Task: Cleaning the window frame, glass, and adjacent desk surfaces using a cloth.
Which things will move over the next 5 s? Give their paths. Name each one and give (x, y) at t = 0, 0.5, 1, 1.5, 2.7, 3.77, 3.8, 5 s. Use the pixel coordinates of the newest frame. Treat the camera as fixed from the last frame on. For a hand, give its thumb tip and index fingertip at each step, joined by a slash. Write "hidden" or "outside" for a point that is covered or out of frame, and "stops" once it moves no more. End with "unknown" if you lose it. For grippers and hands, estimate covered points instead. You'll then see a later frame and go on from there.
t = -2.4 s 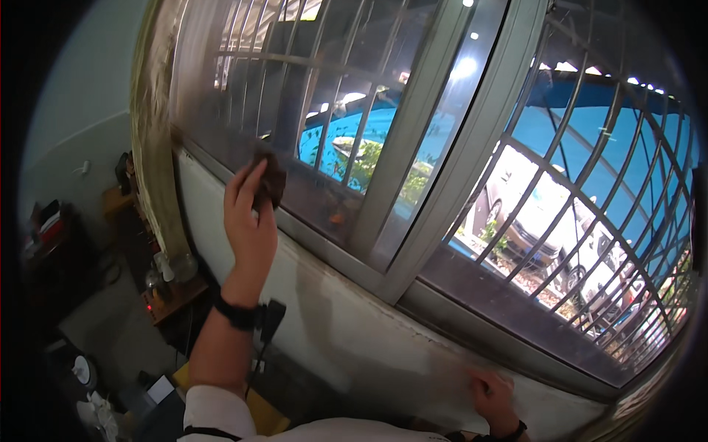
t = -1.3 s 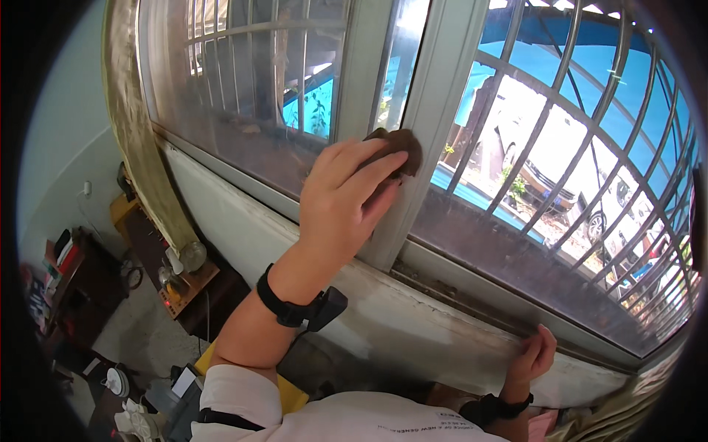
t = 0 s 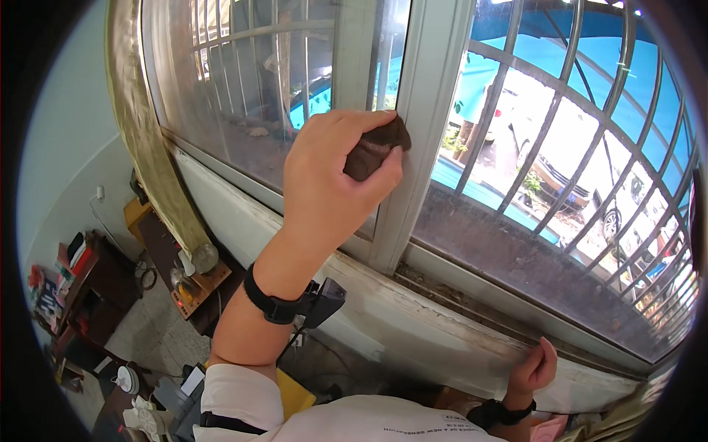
brown cleaning cloth: (377, 147) (365, 117) (365, 132) (362, 213) (369, 196) (371, 251) (371, 252) (366, 230)
left hand: (383, 145)/(386, 118) (390, 120)/(377, 99) (392, 134)/(375, 126) (379, 214)/(365, 204) (386, 203)/(372, 197) (370, 259)/(365, 256) (370, 260)/(364, 256) (371, 232)/(362, 227)

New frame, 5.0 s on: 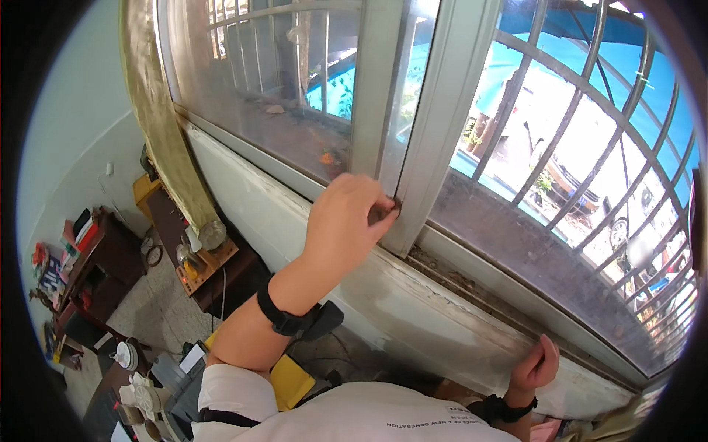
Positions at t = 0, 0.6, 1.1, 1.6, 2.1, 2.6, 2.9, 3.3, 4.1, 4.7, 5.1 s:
brown cleaning cloth: (383, 210) (398, 224) (398, 227) (401, 234) (400, 229) (401, 211) (392, 257) (401, 244) (406, 233) (414, 209) (410, 216)
left hand: (387, 212)/(379, 206) (394, 237)/(400, 229) (393, 240)/(400, 235) (399, 242)/(400, 240) (401, 234)/(398, 231) (409, 211)/(404, 206) (399, 250)/(395, 249) (408, 240)/(405, 239) (406, 232)/(407, 230) (419, 206)/(419, 205) (413, 211)/(411, 210)

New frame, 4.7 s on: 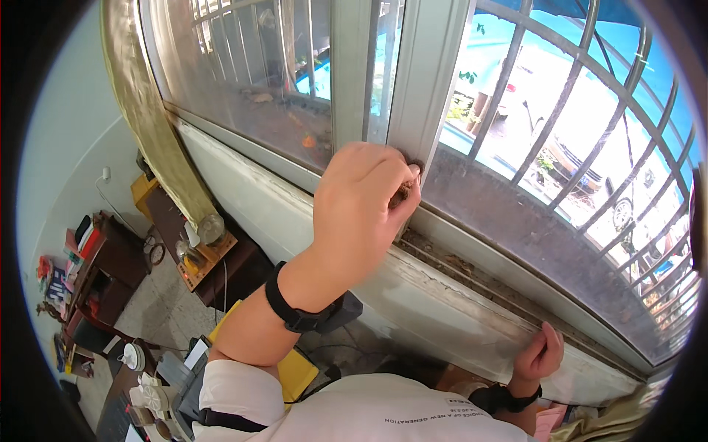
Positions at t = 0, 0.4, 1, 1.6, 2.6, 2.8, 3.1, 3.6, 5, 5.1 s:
brown cleaning cloth: (403, 189) (398, 197) (386, 203) (386, 184) (392, 179) (393, 178) (396, 186) (406, 170) hidden hidden
left hand: (408, 186)/(406, 184) (402, 192)/(398, 191) (396, 198)/(389, 195) (399, 179)/(387, 173) (409, 177)/(401, 165) (408, 171)/(400, 166) (409, 180)/(402, 172) (414, 161)/(409, 154) unknown

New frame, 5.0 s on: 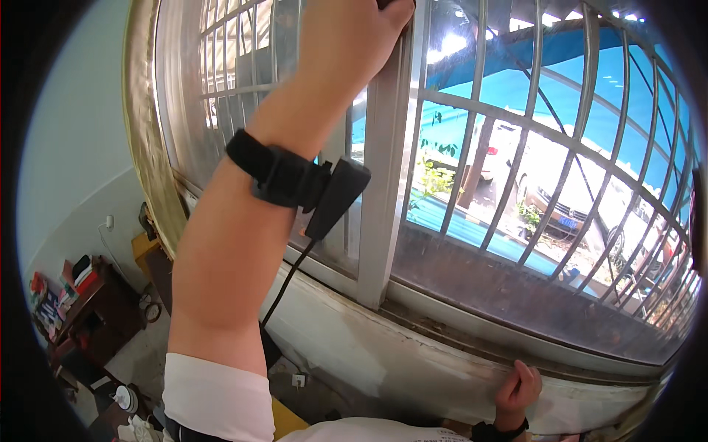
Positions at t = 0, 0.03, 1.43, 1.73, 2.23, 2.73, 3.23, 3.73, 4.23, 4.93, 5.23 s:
brown cleaning cloth: (389, 4) (389, 2) (379, 101) outside (385, 50) outside outside (394, 150) (451, 355) (575, 344) (551, 341)
left hand: (404, 6)/(393, 4) outside (386, 90)/(393, 81) outside (394, 44)/(398, 35) outside outside (393, 146)/(406, 140) (461, 364)/(470, 340) (420, 341)/(430, 307) (413, 336)/(423, 299)
right hand: (519, 371)/(517, 363) (519, 371)/(517, 363) (509, 381)/(507, 370) (505, 386)/(506, 375) (506, 388)/(506, 375) (503, 392)/(504, 380) (503, 392)/(503, 381) (504, 381)/(504, 372) (411, 384)/(470, 335) (579, 352)/(592, 329) (556, 352)/(562, 330)

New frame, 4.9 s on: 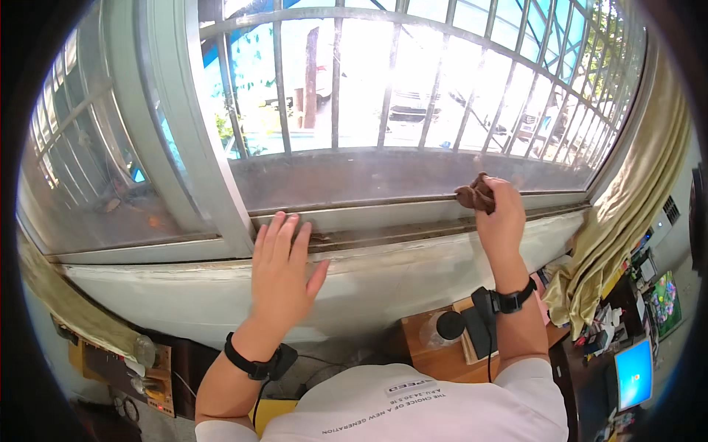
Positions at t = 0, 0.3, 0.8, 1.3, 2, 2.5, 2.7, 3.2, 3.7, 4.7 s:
brown cleaning cloth: (476, 197) (449, 203) (346, 220) (366, 219) (498, 202) (412, 208) (511, 201) (469, 200) (469, 205) (423, 208)
left hand: (319, 264)/(308, 227) (311, 263)/(297, 223) (297, 251)/(289, 215) (304, 253)/(296, 215) (291, 251)/(291, 215) (278, 253)/(282, 217) (285, 251)/(289, 212) (280, 253)/(284, 213) (285, 255)/(288, 214) (290, 253)/(292, 214)
right hand: (485, 203)/(486, 178) (460, 211)/(454, 189) (364, 227)/(357, 210) (382, 222)/(376, 212) (498, 199)/(499, 196) (419, 212)/(420, 198) (506, 198)/(514, 197) (471, 202)/(475, 193) (473, 204)/(475, 193) (425, 212)/(429, 196)

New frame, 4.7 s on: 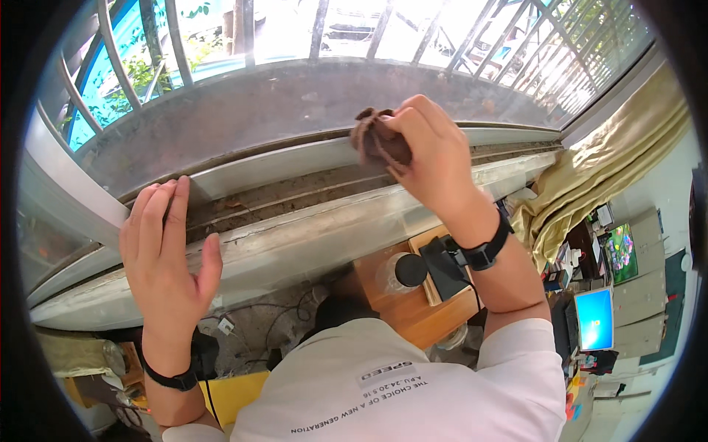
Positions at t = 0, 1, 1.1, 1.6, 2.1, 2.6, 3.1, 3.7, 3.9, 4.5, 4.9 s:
brown cleaning cloth: (381, 140) (344, 271) (348, 268) (414, 189) (397, 207) (402, 242) (414, 205) (399, 200) (423, 196) (389, 203) (293, 221)
left hand: (194, 236)/(182, 180) (338, 272)/(332, 237) (338, 272)/(334, 241) (332, 281)/(338, 276) (319, 264)/(314, 247) (359, 230)/(365, 220) (388, 191)/(397, 172) (363, 237)/(374, 198) (341, 259)/(352, 222) (267, 286)/(276, 270) (257, 292)/(262, 277)
right hand: (382, 146)/(391, 124) (360, 260)/(342, 241) (364, 248)/(348, 233) (404, 147)/(402, 150) (392, 180)/(382, 168) (392, 208)/(393, 193) (394, 136)/(399, 169) (373, 140)/(373, 169) (408, 138)/(404, 163) (364, 143)/(367, 172) (263, 162)/(267, 197)

